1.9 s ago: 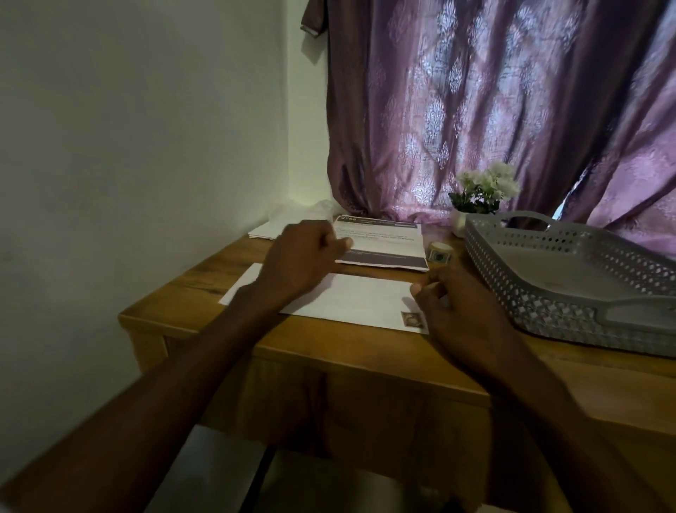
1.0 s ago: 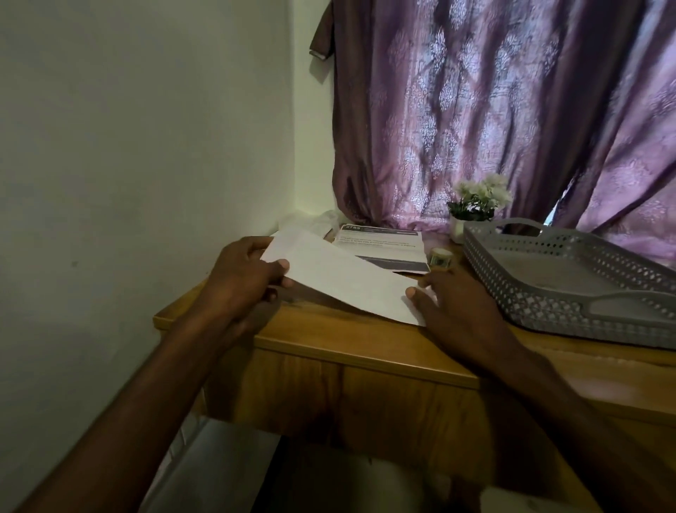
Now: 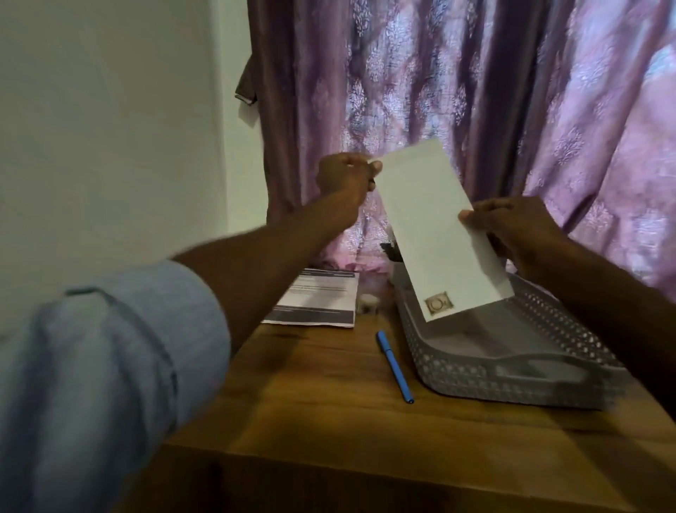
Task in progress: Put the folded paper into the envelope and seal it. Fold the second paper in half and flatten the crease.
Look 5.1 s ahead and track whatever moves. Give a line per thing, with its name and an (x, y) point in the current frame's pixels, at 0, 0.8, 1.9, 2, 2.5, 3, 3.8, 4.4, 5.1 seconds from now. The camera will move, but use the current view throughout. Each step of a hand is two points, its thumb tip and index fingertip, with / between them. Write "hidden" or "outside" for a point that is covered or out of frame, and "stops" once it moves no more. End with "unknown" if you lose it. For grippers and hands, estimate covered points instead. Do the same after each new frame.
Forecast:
white envelope with stamp: (440, 230) (446, 326) (435, 324) stops
printed paper sheet with dark bands: (317, 298) (317, 298) (317, 298) (297, 290) (290, 291) (286, 284) (271, 298) (273, 310) (266, 322)
left hand: (378, 172)/(369, 170) (400, 272)/(391, 270) (267, 286)/(247, 288) (270, 288)/(251, 284) (267, 260)/(262, 273) (272, 265)/(269, 247) (228, 244)/(241, 255) (234, 260)/(239, 258) (232, 254)/(236, 261)
right hand: (460, 218)/(463, 218) (455, 332)/(457, 320) (293, 306)/(304, 312) (292, 308)/(303, 312) (294, 308)/(304, 305) (299, 299)/(306, 287) (322, 271)/(321, 268) (327, 274)/(325, 268) (323, 275)/(323, 263)

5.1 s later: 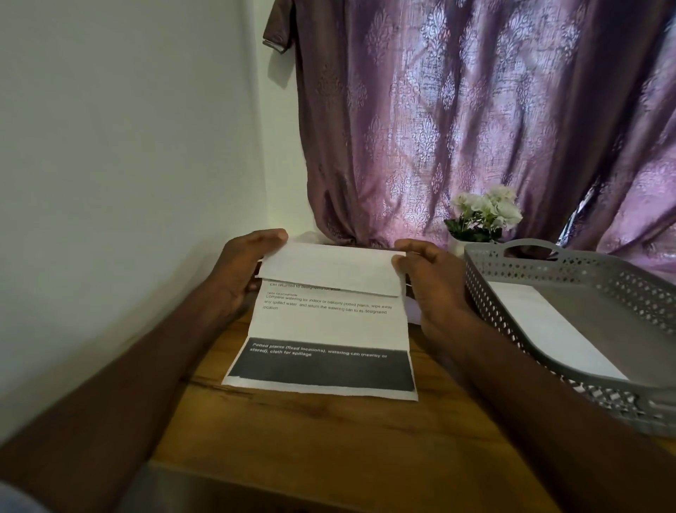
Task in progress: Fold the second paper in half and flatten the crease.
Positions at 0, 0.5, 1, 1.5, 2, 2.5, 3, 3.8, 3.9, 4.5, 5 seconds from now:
printed paper sheet with dark bands: (328, 317) (335, 312) (332, 305) (340, 296) (340, 292) (340, 308) (338, 308) (333, 298) (324, 297) (333, 275) (336, 270)
left hand: (285, 237)/(287, 244) (272, 230)/(289, 254) (294, 247)/(295, 254) (293, 262)/(296, 257) (281, 263)/(288, 257) (271, 268)/(281, 266) (276, 265)/(281, 256) (284, 262)/(288, 260) (280, 258)/(284, 255) (288, 268)/(292, 264) (280, 258)/(279, 262)
right hand: (394, 262)/(393, 247) (398, 254)/(403, 241) (371, 265)/(383, 261) (388, 260)/(395, 261) (400, 266)/(396, 256) (405, 267)/(394, 262) (388, 259)/(390, 257) (388, 255)/(399, 245) (377, 266)/(389, 255) (377, 272)/(387, 258) (386, 272)/(392, 261)

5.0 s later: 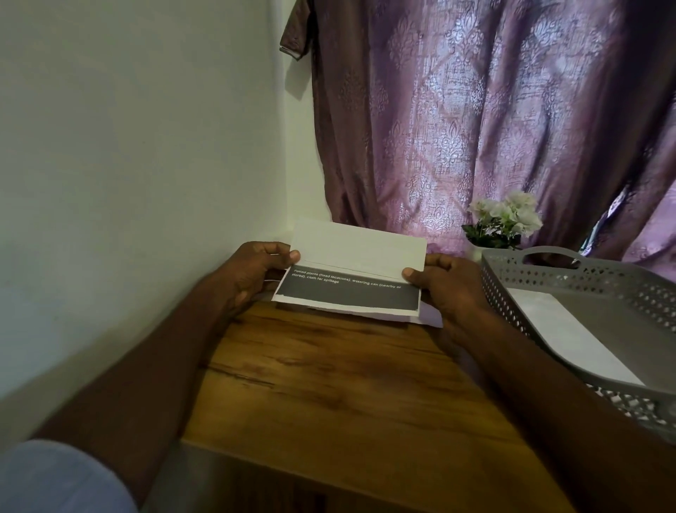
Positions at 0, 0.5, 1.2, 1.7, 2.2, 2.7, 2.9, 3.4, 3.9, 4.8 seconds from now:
printed paper sheet with dark bands: (354, 270) (351, 275) (343, 295) (346, 354) (328, 375) (320, 379) (325, 379) (342, 383) (331, 390) (353, 275)
left hand: (300, 256)/(299, 260) (293, 260)/(298, 251) (313, 241)/(309, 254) (341, 324)/(326, 274) (325, 343)/(319, 315) (303, 348)/(253, 320) (299, 347)/(234, 323) (332, 368)/(312, 331) (315, 361)/(301, 342) (262, 257)/(267, 247)
right hand: (403, 273)/(409, 263) (414, 278)/(406, 266) (408, 285)/(393, 268) (359, 304)/(370, 309) (319, 349)/(310, 325) (337, 361)/(351, 328) (351, 359)/(369, 329) (354, 365)/(365, 339) (362, 359)/(400, 331) (365, 263)/(386, 246)

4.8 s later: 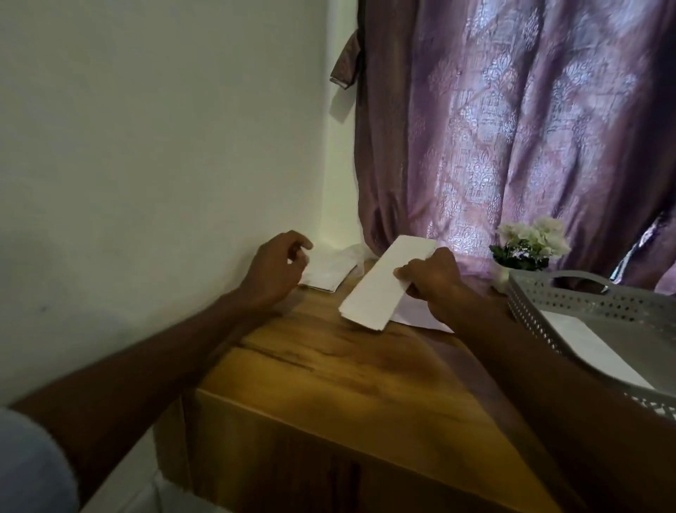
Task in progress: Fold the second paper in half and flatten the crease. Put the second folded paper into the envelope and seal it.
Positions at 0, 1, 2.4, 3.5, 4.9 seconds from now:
printed paper sheet with dark bands: (388, 281) hidden (402, 307) (392, 308) (434, 256)
white envelope with yellow flap strip: (328, 269) (309, 270) (357, 297) (323, 314) (324, 323)
left hand: (304, 259)/(308, 251) (292, 285)/(295, 269) (307, 206)/(323, 236) (333, 263)/(350, 256) (349, 258)/(347, 265)
right hand: (397, 273)/(417, 259) (315, 278)/(325, 271) (435, 242)/(417, 227) (392, 283)/(414, 279) (443, 254)/(450, 246)

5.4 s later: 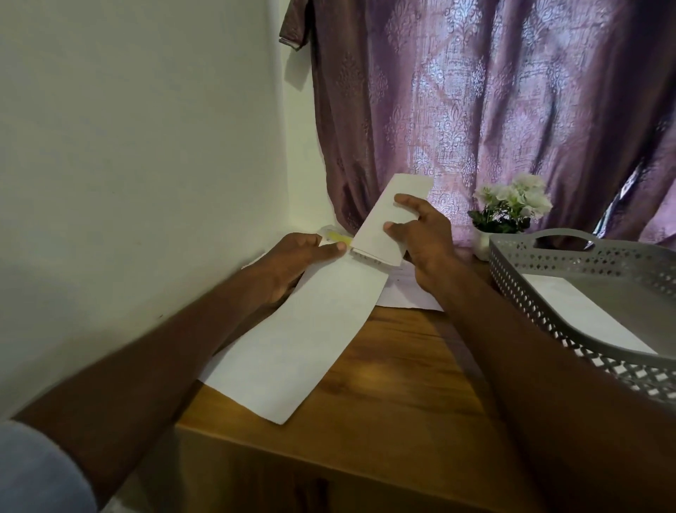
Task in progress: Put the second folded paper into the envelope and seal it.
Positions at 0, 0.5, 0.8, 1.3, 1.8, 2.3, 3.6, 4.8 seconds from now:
printed paper sheet with dark bands: (390, 219) (395, 202) (400, 203) (381, 215) (370, 215) (376, 224) (375, 231) (369, 241)
white envelope with yellow flap strip: (302, 328) (305, 331) (306, 332) (308, 333) (309, 326) (310, 328) (315, 323) (315, 326)
left hand: (345, 245)/(341, 255) (349, 262)/(346, 261) (352, 261)/(350, 261) (356, 262)/(355, 260) (345, 251)/(343, 250) (348, 252)/(346, 251) (340, 243)/(339, 251) (342, 243)/(341, 253)
right hand: (384, 227)/(392, 200) (396, 223)/(391, 204) (398, 225)/(396, 204) (382, 226)/(377, 212) (375, 221)/(371, 215) (386, 238)/(387, 238) (379, 235)/(383, 236) (372, 248)/(374, 244)

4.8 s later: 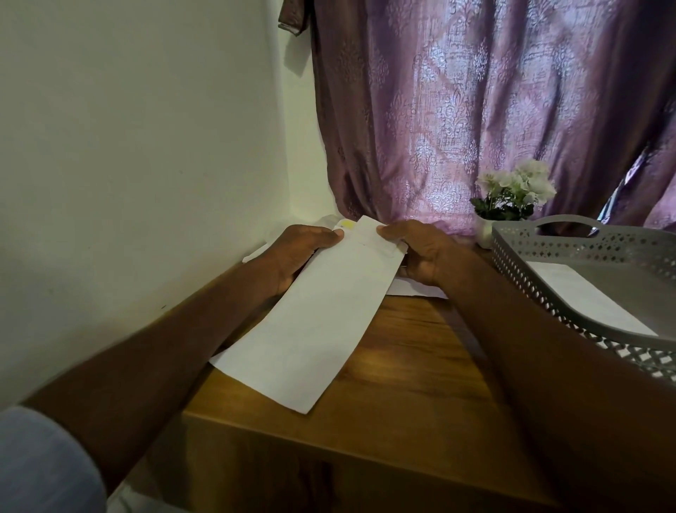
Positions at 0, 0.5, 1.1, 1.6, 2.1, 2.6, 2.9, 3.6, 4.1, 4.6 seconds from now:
white envelope with yellow flap strip: (317, 315) (316, 316) (315, 317) (313, 314) (315, 320) (314, 319) (328, 306) (337, 318) stops
left hand: (343, 232)/(342, 242) (344, 234)/(343, 243) (343, 233)/(339, 243) (334, 228)/(334, 240) (342, 230)/(344, 240) (342, 230)/(343, 241) (327, 228)/(323, 236) (324, 237)/(335, 237) (332, 236)/(328, 223) (334, 235)/(329, 221)
right hand: (373, 237)/(375, 233) (372, 243)/(373, 228) (369, 244)/(368, 230) (370, 211)/(366, 235) (364, 195)/(374, 223) (373, 194)/(382, 219) (360, 229)/(370, 233) (386, 252)/(364, 239) (370, 248)/(372, 239) (360, 233)/(370, 236)

